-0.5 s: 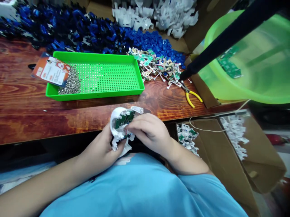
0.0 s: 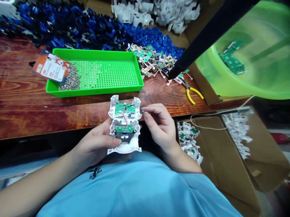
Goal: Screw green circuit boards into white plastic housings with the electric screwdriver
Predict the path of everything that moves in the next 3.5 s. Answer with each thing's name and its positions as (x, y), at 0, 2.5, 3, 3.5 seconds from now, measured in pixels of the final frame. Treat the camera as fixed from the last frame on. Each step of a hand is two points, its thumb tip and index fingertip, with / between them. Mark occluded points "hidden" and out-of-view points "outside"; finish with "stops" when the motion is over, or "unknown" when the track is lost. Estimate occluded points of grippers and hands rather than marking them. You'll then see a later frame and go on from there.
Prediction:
white plastic housing with green circuit boards fitted: (125, 125) (227, 153) hidden hidden
left hand: (122, 141)/(133, 120) (120, 125)/(132, 100) (110, 35)/(108, 35) (128, 17)/(126, 12)
right hand: (145, 116)/(143, 110) (217, 153)/(222, 140) (251, 70)/(251, 77) (208, 74)/(209, 73)

